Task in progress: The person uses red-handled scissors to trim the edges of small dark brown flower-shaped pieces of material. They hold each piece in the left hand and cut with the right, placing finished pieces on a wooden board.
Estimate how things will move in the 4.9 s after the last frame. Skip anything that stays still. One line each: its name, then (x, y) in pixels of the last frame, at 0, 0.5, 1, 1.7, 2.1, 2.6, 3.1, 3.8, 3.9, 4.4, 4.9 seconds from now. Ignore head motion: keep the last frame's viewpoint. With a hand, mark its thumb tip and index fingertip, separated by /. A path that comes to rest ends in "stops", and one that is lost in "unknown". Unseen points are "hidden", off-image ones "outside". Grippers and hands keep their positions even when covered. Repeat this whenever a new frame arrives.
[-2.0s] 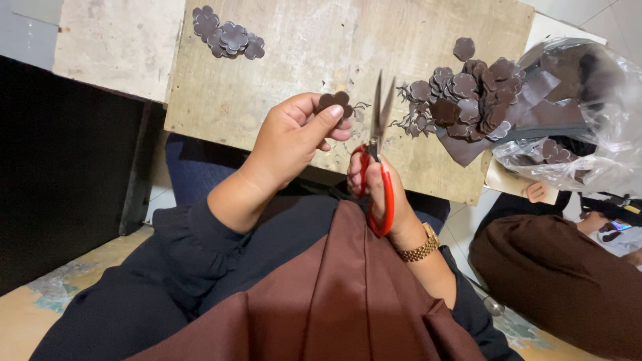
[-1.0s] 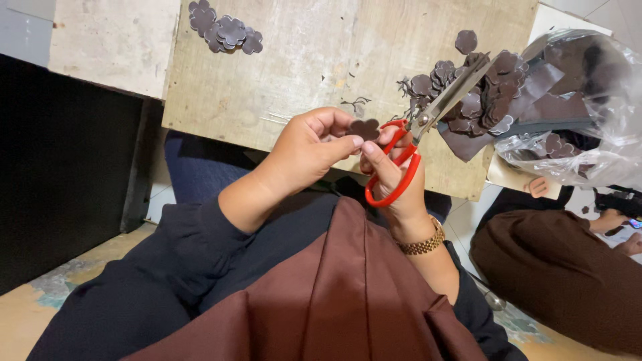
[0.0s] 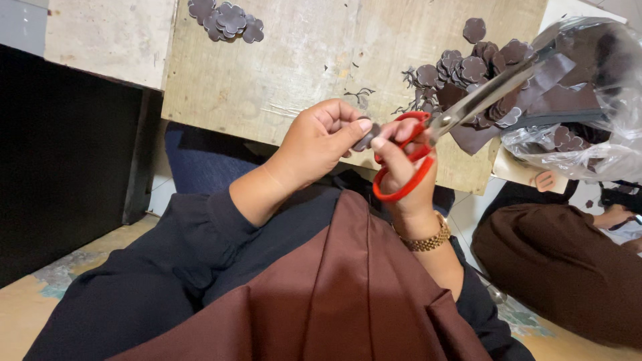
red-handled scissors: (433, 130) (428, 121) (405, 132) (366, 144) (367, 140) (366, 141) (370, 143) (425, 122) (431, 127) (462, 131) (499, 136)
dark brown flower piece: (365, 134) (367, 142) (357, 123) (352, 91) (358, 96) (357, 99) (350, 82) (336, 88) (305, 63) (190, 8) (186, 6)
left hand: (365, 127)/(362, 128) (361, 144)/(360, 126) (350, 129)/(354, 118) (349, 104)/(339, 78) (354, 109)/(343, 80) (354, 111)/(343, 82) (346, 96)/(339, 73) (339, 94)/(335, 84) (310, 67)/(300, 54) (284, 31)/outside (354, 135)/(324, 58)
right hand: (380, 143)/(401, 137) (381, 154)/(394, 140) (364, 155)/(378, 143) (364, 170)/(346, 146) (365, 166)/(348, 148) (369, 168)/(347, 144) (376, 174)/(349, 143) (391, 131)/(403, 138) (396, 134)/(409, 140) (431, 134)/(444, 136) (471, 120)/(482, 127)

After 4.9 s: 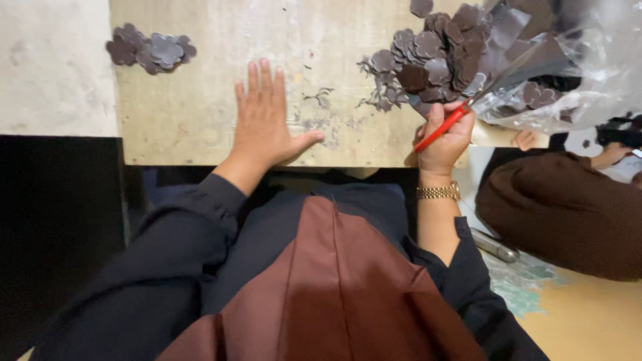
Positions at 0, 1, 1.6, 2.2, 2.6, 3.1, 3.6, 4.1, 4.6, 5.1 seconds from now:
red-handled scissors: (467, 104) (452, 93) (443, 92) (439, 90) (437, 89) (439, 92) (436, 96) (427, 73) (427, 100) (425, 127)
rough-cut dark brown round piece: (382, 60) (372, 73) (372, 76) (372, 73) (367, 57) (378, 61) (366, 68) (355, 93) (381, 103) (381, 103)
left hand: (325, 134)/(277, 65) (386, 89)/(379, 53) (393, 49)/outside (375, 81)/(373, 57) (369, 49)/(367, 47) (372, 53)/(374, 60) (354, 81)/(360, 51) (357, 107)/(343, 71) (366, 136)/(344, 70) (445, 37)/(423, 7)
right hand: (437, 95)/(449, 99) (419, 88)/(439, 87) (413, 93)/(431, 91) (410, 94)/(429, 93) (410, 94)/(427, 93) (411, 91)/(429, 91) (404, 86)/(419, 85) (373, 95)/(396, 86) (401, 105)/(408, 98) (400, 120)/(416, 118)

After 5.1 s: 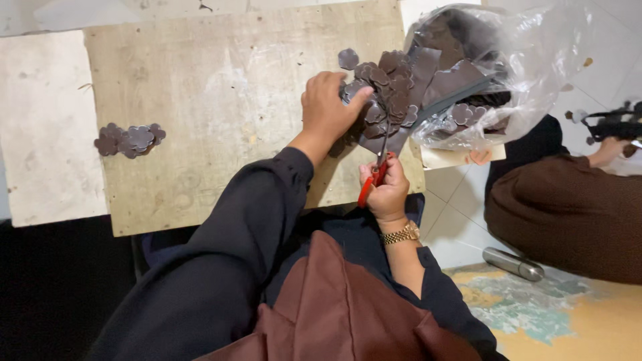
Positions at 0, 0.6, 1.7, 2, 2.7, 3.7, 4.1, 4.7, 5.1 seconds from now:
red-handled scissors: (382, 160) (383, 157) (375, 161) (382, 157) (397, 152) (382, 138) (294, 121) (308, 111) (314, 162)
dark brown flower piece: hidden hidden hidden hidden hidden (297, 129) (257, 179) (237, 140) (251, 140)
left hand: (375, 82)/(350, 63) (349, 83)/(342, 78) (328, 132)/(286, 87) (362, 141)/(322, 80) (368, 94)/(359, 76) (281, 129)/(298, 96) (234, 168)/(238, 187) (223, 146)/(221, 147) (245, 149)/(238, 129)
right hand: (357, 158)/(371, 154) (358, 158)/(371, 153) (354, 160)/(369, 158) (357, 156)/(371, 152) (367, 155)/(381, 154) (355, 144)/(363, 145) (274, 154)/(280, 160) (275, 143)/(290, 134) (292, 184)/(304, 170)

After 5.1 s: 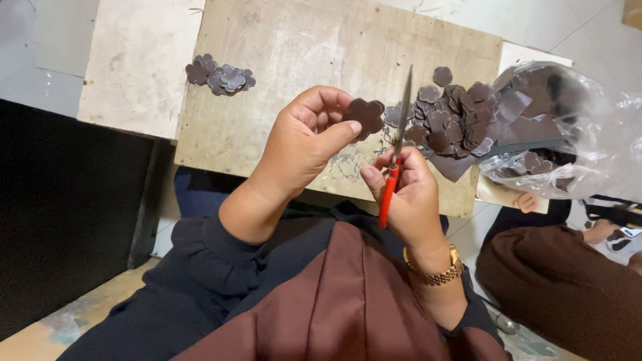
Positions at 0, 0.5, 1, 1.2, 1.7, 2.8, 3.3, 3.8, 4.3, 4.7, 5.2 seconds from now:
red-handled scissors: (396, 157) (371, 163) (367, 162) (368, 161) (369, 162) (368, 164) (365, 170) (364, 171) (364, 170) stops
left hand: (356, 124)/(355, 103) (351, 117)/(348, 106) (352, 122)/(344, 117) (354, 123)/(343, 119) (357, 126)/(343, 124) (350, 121)/(344, 115) (350, 126)/(346, 115) (354, 132)/(347, 117) (356, 132)/(348, 123) stops
right hand: (367, 170)/(382, 162) (363, 190)/(352, 169) (371, 186)/(344, 172) (371, 184)/(344, 175) (372, 180)/(345, 180) (373, 184)/(356, 195) (370, 196)/(342, 179) (368, 194)/(343, 176) (368, 192)/(341, 181) (370, 189)/(343, 183) (375, 189)/(345, 181)

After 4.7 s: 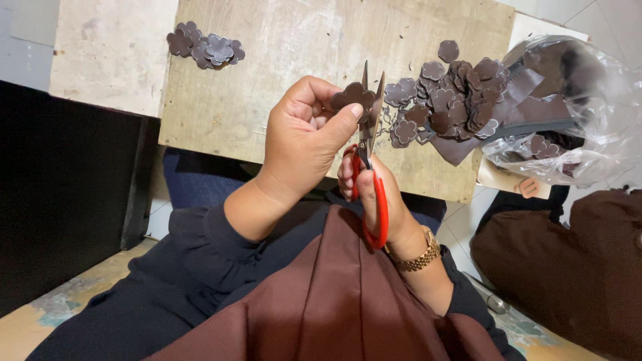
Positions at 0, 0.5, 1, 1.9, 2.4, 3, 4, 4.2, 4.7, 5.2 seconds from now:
dark brown flower piece: (354, 101) (356, 101) (348, 103) (344, 112) (345, 113) (345, 113) (347, 125) (353, 121) (351, 127) (352, 130)
left hand: (356, 110)/(347, 102) (357, 110)/(349, 103) (350, 109)/(342, 102) (345, 120)/(339, 106) (345, 119)/(341, 98) (343, 118)/(337, 96) (347, 126)/(343, 122) (330, 109)/(343, 120) (349, 130)/(347, 126) (352, 128)/(353, 130)
right hand: (368, 173)/(340, 166) (374, 173)/(342, 165) (367, 173)/(347, 179) (366, 182)/(344, 184) (366, 183)/(340, 183) (365, 179)/(335, 171) (366, 183)/(331, 174) (373, 178)/(337, 183) (369, 190)/(332, 179) (369, 190)/(333, 173)

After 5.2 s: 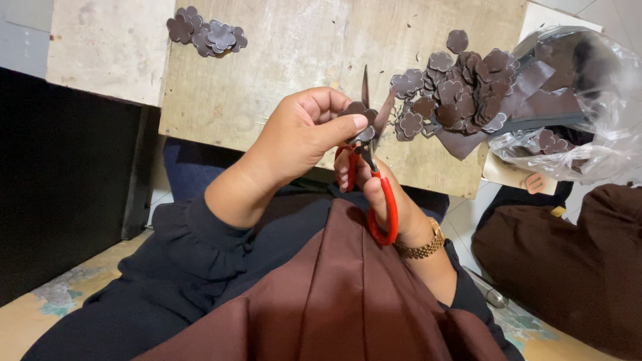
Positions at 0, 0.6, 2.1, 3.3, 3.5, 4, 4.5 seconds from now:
dark brown flower piece: (358, 121) (358, 120) (354, 127) (348, 125) (345, 124) (339, 122) (338, 119)
left hand: (358, 119)/(359, 121) (358, 119)/(361, 117) (355, 122)/(353, 115) (350, 116)/(352, 114) stops
right hand: (375, 184)/(337, 166) (375, 183)/(336, 160) (370, 174)/(341, 174) (367, 173)/(348, 176) (367, 172)/(349, 177) (362, 172)/(354, 181) (368, 175)/(348, 180)

